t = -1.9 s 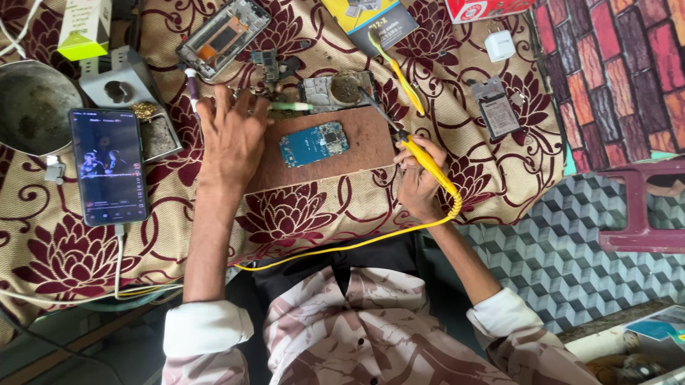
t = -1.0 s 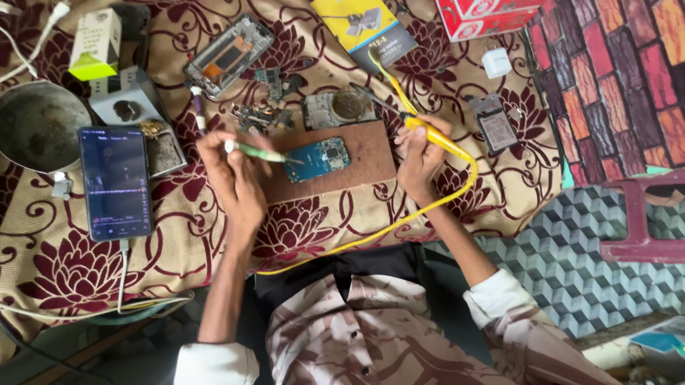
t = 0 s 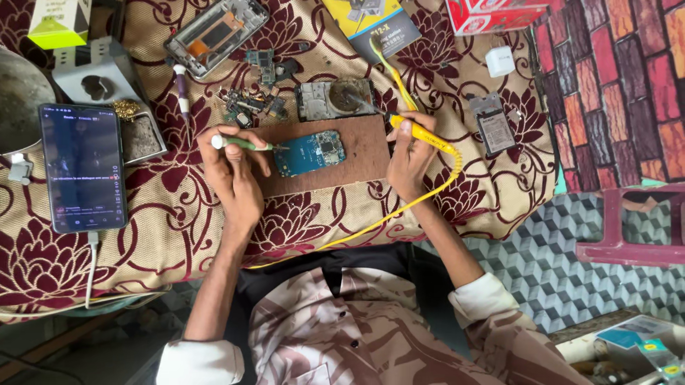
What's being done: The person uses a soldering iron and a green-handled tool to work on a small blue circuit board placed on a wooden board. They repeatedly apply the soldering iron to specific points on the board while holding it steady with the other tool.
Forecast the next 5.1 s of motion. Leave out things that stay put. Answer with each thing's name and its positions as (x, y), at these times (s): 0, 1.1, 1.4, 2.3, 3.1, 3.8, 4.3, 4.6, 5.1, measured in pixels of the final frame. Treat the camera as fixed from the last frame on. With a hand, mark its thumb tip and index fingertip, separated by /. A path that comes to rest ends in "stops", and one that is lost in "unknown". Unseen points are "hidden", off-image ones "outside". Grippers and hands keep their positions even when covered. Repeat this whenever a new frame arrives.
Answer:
yellow soldering iron: (410, 127) (428, 157) (421, 160) stops
green-handled screwdriver: (244, 144) (287, 151) (284, 155) (295, 163) stops
left hand: (228, 143)/(235, 130) (274, 143)/(280, 143) (269, 153)/(273, 150) (286, 170)/(280, 159) (283, 167)/(279, 153) (281, 169)/(280, 158) (282, 167)/(281, 157) (286, 167)/(280, 157) (280, 166)/(280, 157)
right hand: (405, 122)/(403, 115) (447, 155)/(426, 152) (441, 156)/(423, 154) (429, 155)/(414, 158) (435, 154)/(418, 160) (435, 153)/(416, 154) stops

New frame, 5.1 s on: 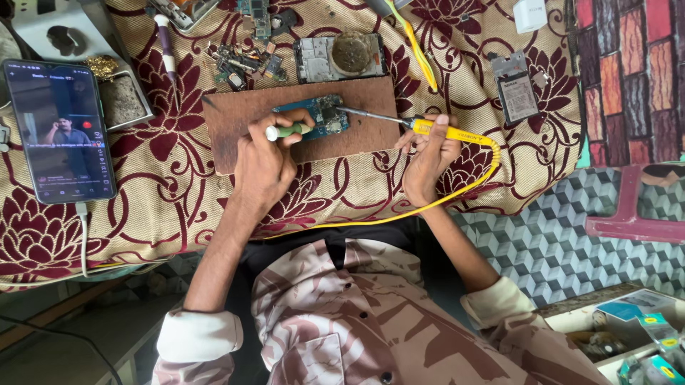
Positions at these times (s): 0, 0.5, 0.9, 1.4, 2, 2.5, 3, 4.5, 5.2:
yellow soldering iron: (426, 127) (425, 128) (425, 129) (426, 129) (424, 133) (437, 117) (427, 133) (420, 137) (413, 149)
right hand: (445, 119)/(422, 124) (442, 118)/(422, 125) (445, 120)/(427, 124) (443, 118)/(427, 127) (443, 121)/(425, 127) (439, 125)/(440, 109) (439, 143)/(431, 127) (430, 132)/(422, 133) (419, 144)/(421, 143)

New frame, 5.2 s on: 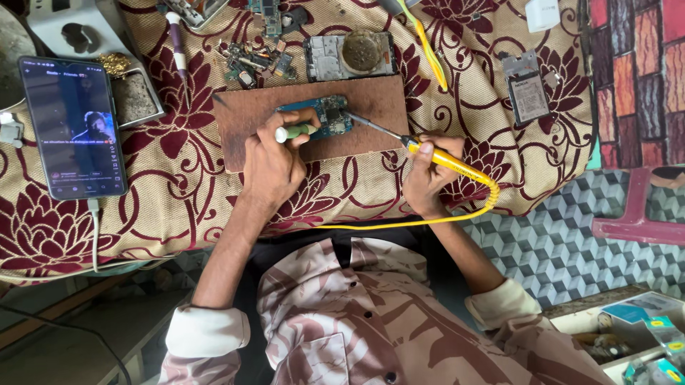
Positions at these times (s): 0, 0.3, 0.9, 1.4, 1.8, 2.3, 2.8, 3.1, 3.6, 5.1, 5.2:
yellow soldering iron: (421, 149) (422, 146) (420, 148) (416, 146) (419, 120) (410, 84) (412, 54) (411, 66) (408, 98) (398, 127) (398, 128)
green-handled screwdriver: (300, 130) (299, 128) (292, 121) (295, 123) (298, 117) (302, 114) (307, 109) (307, 110) (300, 117) (253, 136) (256, 133)
small blue circuit board: (317, 119) (316, 117) (315, 117) (313, 116) (317, 113) (321, 110) (323, 106) (324, 107) (318, 108) (287, 123) (292, 123)
left hand: (292, 138)/(288, 118) (291, 136)/(288, 117) (287, 129)/(281, 108) (289, 131)/(285, 112) (296, 122)/(286, 106) (292, 126)/(290, 103) (299, 118)/(296, 96) (296, 119)/(296, 101) (290, 128)/(291, 112) (254, 141)/(248, 131) (258, 151)/(252, 131)
right hand: (426, 143)/(429, 142) (428, 138)/(430, 140) (423, 140)/(424, 139) (420, 143)/(423, 140) (426, 104)/(425, 119) (387, 75)/(405, 95) (390, 52)/(412, 73) (390, 57)/(406, 80) (402, 84)/(408, 96) (386, 120)/(406, 117) (387, 120)/(404, 123)

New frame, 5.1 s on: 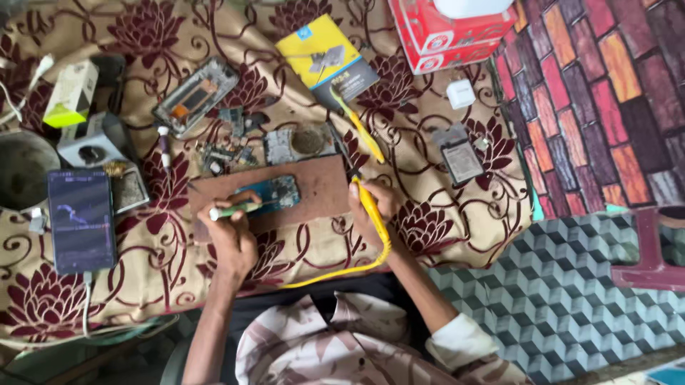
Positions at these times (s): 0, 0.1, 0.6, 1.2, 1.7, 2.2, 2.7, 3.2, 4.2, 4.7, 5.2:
yellow soldering iron: (362, 192) (363, 192) (376, 192) (369, 185) (362, 186) (388, 179) (398, 158) (385, 150) (368, 156) stops
green-handled screwdriver: (238, 209) (241, 206) (262, 200) (267, 194) (269, 196) (282, 197) (277, 198) stops
small blue circuit board: (268, 196) (272, 195) (285, 191) (287, 186) (289, 188) (298, 190) stops
left hand: (239, 213)/(232, 205) (244, 221)/(235, 204) (256, 209)/(250, 195) (263, 200)/(259, 191) (263, 204)/(260, 192) (277, 204)/(273, 195) (272, 207)/(267, 196) (267, 208)/(262, 194) (268, 206)/(263, 197) (270, 201)/(264, 194) (269, 200)/(265, 193)
right hand: (352, 187)/(367, 183) (354, 187)/(366, 188) (367, 187)/(381, 189) (371, 178)/(362, 175) (356, 175)/(352, 171) (382, 175)/(391, 168) (393, 150)/(390, 143) (379, 141)/(376, 143) (358, 149)/(360, 149) stops

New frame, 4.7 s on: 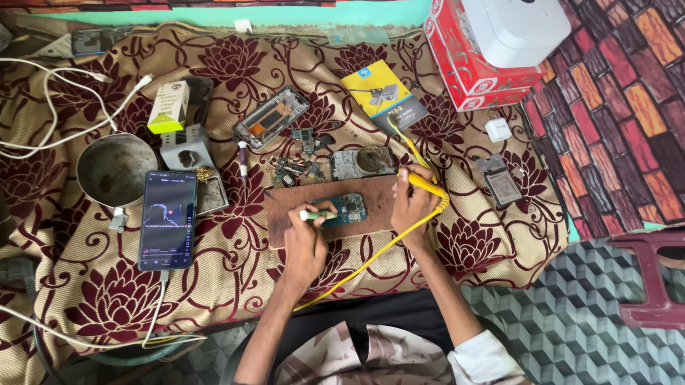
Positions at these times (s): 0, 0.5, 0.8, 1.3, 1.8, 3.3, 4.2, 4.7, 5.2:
yellow soldering iron: (411, 178) (410, 177) (419, 177) (426, 182) (435, 222) (431, 228) (431, 227) (427, 235) (430, 235)
right hand: (402, 174)/(402, 173) (404, 173)/(402, 173) (414, 172)/(411, 173) (423, 177)/(419, 176) (449, 220)/(439, 216) (442, 225)/(431, 223) (442, 224)/(430, 222) (431, 229)/(430, 231) (434, 234)/(432, 232)

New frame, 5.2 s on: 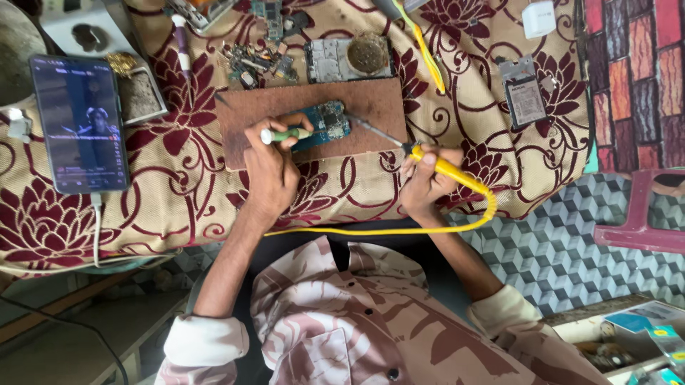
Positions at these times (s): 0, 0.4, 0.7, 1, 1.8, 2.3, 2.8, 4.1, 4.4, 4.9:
yellow soldering iron: (424, 156) (423, 155) (422, 157) (421, 157) (422, 160) (424, 160) (426, 153) (417, 157) (417, 142) (402, 137)
left hand: (278, 138)/(279, 127) (280, 136)/(278, 125) (280, 137)/(279, 124) (281, 138)/(280, 126) (278, 136)/(277, 125) (280, 134)/(278, 124) (284, 130)/(279, 123) (280, 133)/(279, 122) (280, 132)/(281, 120) (285, 125)/(282, 117)
right hand: (429, 155)/(427, 153) (430, 151)/(425, 151) (430, 153)/(426, 152) (430, 155)/(426, 155) (430, 157)/(423, 155) (437, 158)/(427, 154) (439, 150)/(429, 148) (425, 151)/(422, 151) (422, 133)/(421, 138) (400, 125)/(409, 137)

